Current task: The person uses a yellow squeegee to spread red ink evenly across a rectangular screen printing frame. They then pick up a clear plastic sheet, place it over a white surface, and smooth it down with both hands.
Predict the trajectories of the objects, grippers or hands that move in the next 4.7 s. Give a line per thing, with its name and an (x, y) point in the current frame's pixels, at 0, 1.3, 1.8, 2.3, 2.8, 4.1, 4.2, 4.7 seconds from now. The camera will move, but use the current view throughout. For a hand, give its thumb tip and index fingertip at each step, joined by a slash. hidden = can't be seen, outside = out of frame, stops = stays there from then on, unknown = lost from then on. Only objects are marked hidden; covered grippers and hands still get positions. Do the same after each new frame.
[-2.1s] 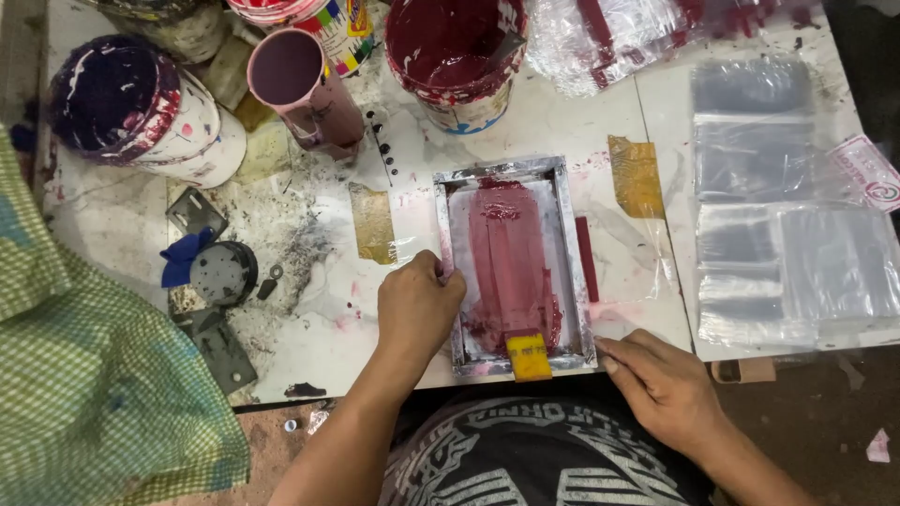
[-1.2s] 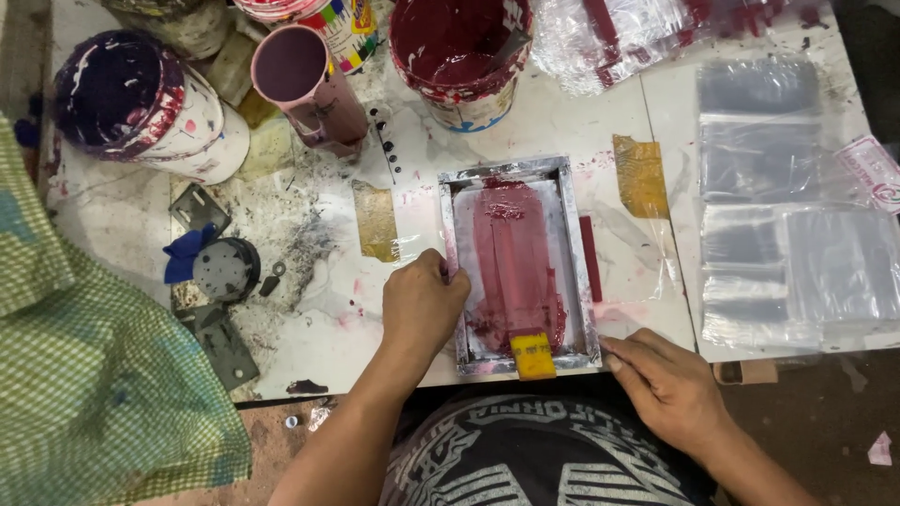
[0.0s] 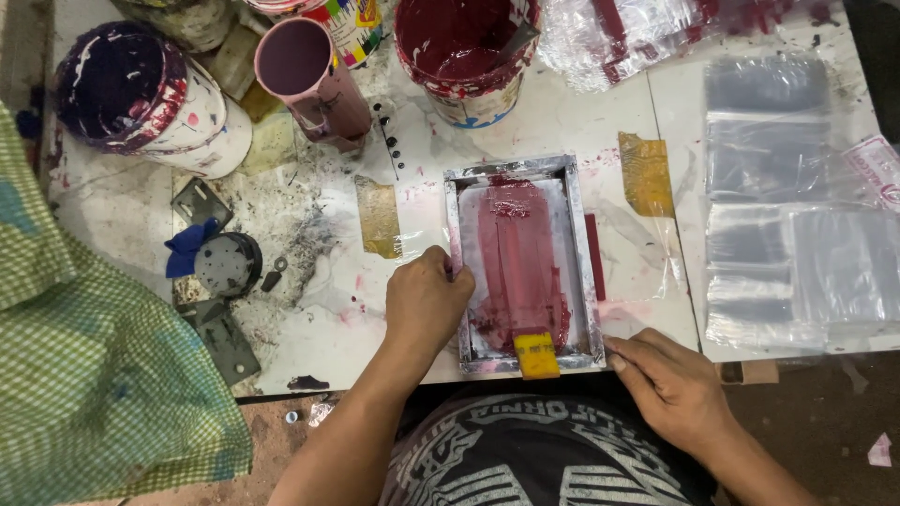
left hand: (458, 274)/(449, 285) (458, 274)/(447, 287) (469, 274)/(451, 285) (470, 281)/(454, 243) (469, 296)/(452, 255) (505, 371)/(467, 285) stops
right hand: (614, 361)/(606, 338) (611, 363)/(606, 339) (603, 359)/(602, 313) (608, 350)/(596, 318) (598, 335)/(587, 313) (590, 334)/(585, 317) (589, 333)/(585, 318) (539, 372)/(522, 355)

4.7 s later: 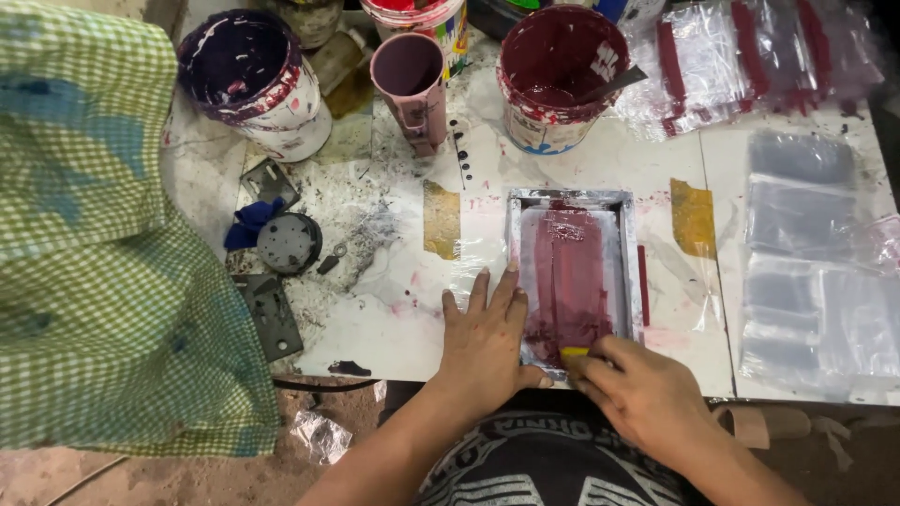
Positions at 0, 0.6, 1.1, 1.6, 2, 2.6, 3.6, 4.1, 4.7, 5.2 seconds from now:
yellow squeegee: (577, 357) (579, 341) (565, 215) (573, 339) (564, 212) (578, 298) (565, 221) (567, 331) (574, 226) (567, 248)
right hand: (586, 383)/(571, 364) (593, 351)/(584, 340) (573, 216)/(574, 217) (591, 364)/(583, 350) (569, 218)/(570, 211) (585, 298)/(583, 293) (568, 225)/(572, 219) (596, 347)/(570, 325) (578, 233)/(583, 220) (572, 253)/(569, 241)

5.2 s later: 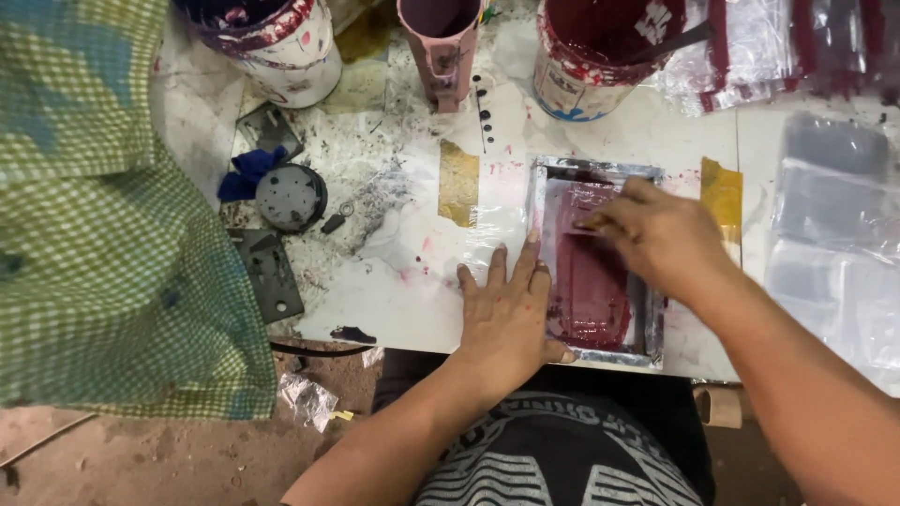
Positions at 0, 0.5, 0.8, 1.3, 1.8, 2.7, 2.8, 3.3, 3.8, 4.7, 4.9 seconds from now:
yellow squeegee: (592, 225) (600, 341) (610, 198) (602, 191) (591, 212) (592, 193) (592, 205) (590, 208) (588, 185) (591, 345) (587, 348)
right hand: (598, 231)/(596, 218) (631, 345)/(612, 340) (620, 198)/(614, 192) (611, 197)/(612, 184) (597, 214)/(597, 204) (602, 201)/(602, 189) (596, 207)/(594, 199) (596, 212)/(599, 202) (595, 193)/(595, 184) (629, 357)/(636, 358) (595, 377)/(602, 357)

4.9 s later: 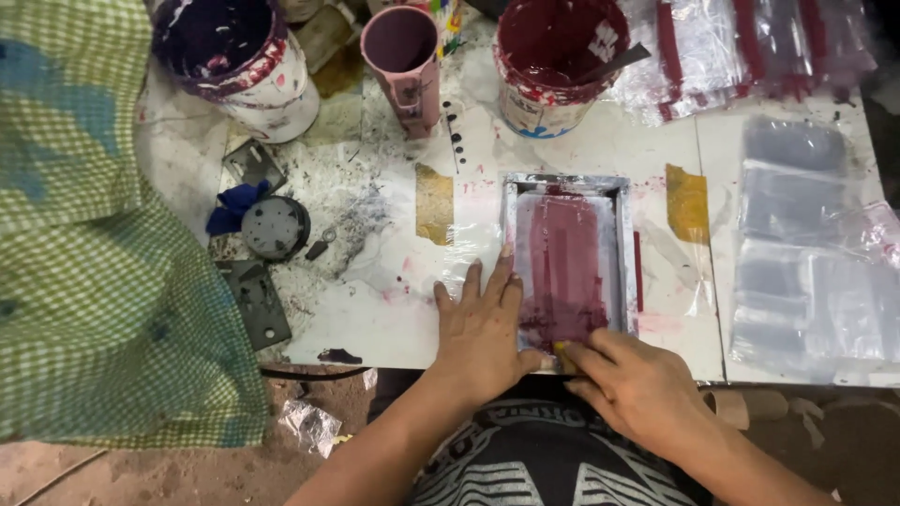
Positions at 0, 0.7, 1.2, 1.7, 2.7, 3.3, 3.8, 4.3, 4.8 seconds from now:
rectangular screen printing frame: (568, 275) (573, 268) (572, 268) (571, 268) (476, 268) (488, 270) (498, 269) stops
yellow squeegee: (565, 353) (511, 345) stops
left hand: (544, 353)/(517, 281) (521, 271)/(496, 263) (517, 271)/(498, 278) (507, 271)/(495, 285) (420, 276)/(408, 292) (431, 278)/(418, 288) (439, 278)/(425, 293) stops
right hand: (574, 381)/(580, 361) (701, 314)/(697, 293) (697, 308)/(697, 295) (693, 307)/(694, 296) (716, 308)/(722, 289) (691, 306)/(690, 287) (694, 304)/(704, 284) (591, 371)/(594, 342) (573, 375)/(577, 345)

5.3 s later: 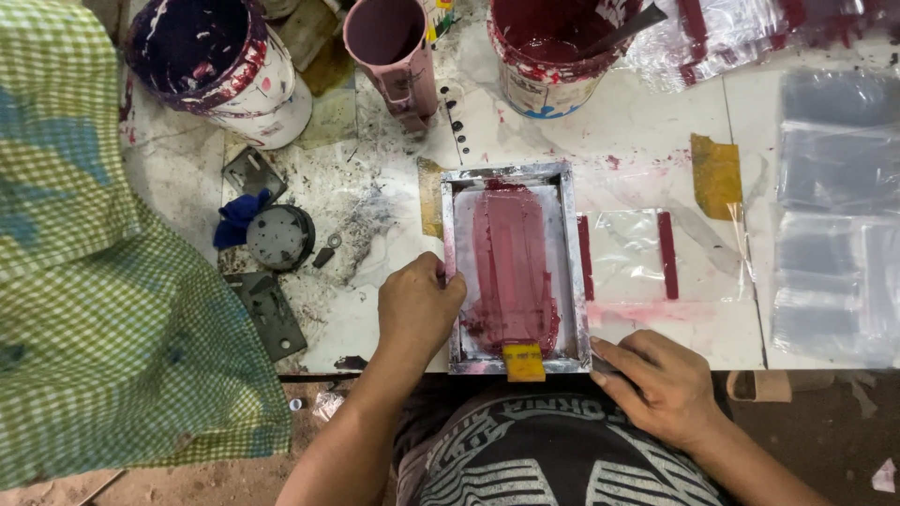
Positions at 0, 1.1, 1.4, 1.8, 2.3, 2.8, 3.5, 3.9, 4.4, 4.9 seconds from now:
yellow squeegee: (523, 363) (523, 363) (523, 363) (523, 363) (523, 363) (523, 363) (523, 363) (523, 363) (502, 358) (514, 231)
left hand: (454, 279)/(439, 290) (455, 279)/(442, 292) (454, 277)/(442, 288) (454, 276)/(442, 285) (454, 276)/(442, 288) (454, 276)/(441, 289) (465, 278)/(447, 248) (487, 307)/(450, 255) (487, 333)/(459, 276) (501, 372)/(458, 280)
right hand: (597, 369)/(597, 343) (596, 367)/(596, 344) (597, 368)/(597, 341) (596, 365)/(597, 341) (596, 366)/(598, 341) (595, 364)/(597, 340) (588, 372)/(583, 345) (591, 370)/(584, 347) (523, 366)/(519, 349) (532, 237)/(531, 226)

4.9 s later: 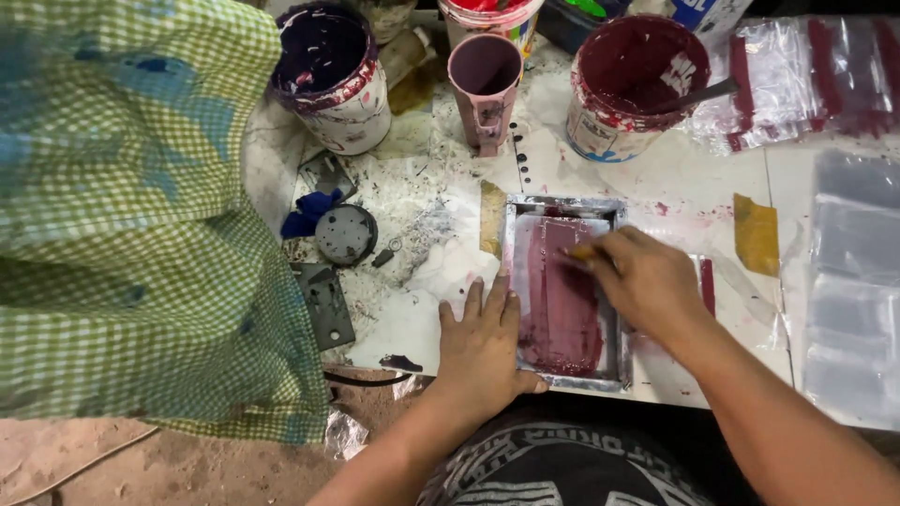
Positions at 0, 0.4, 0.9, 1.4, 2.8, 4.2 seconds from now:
yellow squeegee: (582, 253) (550, 213) (565, 362) (563, 221) (572, 334) (555, 217)
right hand: (589, 263)/(588, 253) (558, 216)/(564, 223) (591, 370)/(586, 363) (573, 231)/(580, 232) (593, 338)/(579, 325) (563, 219)/(561, 215)

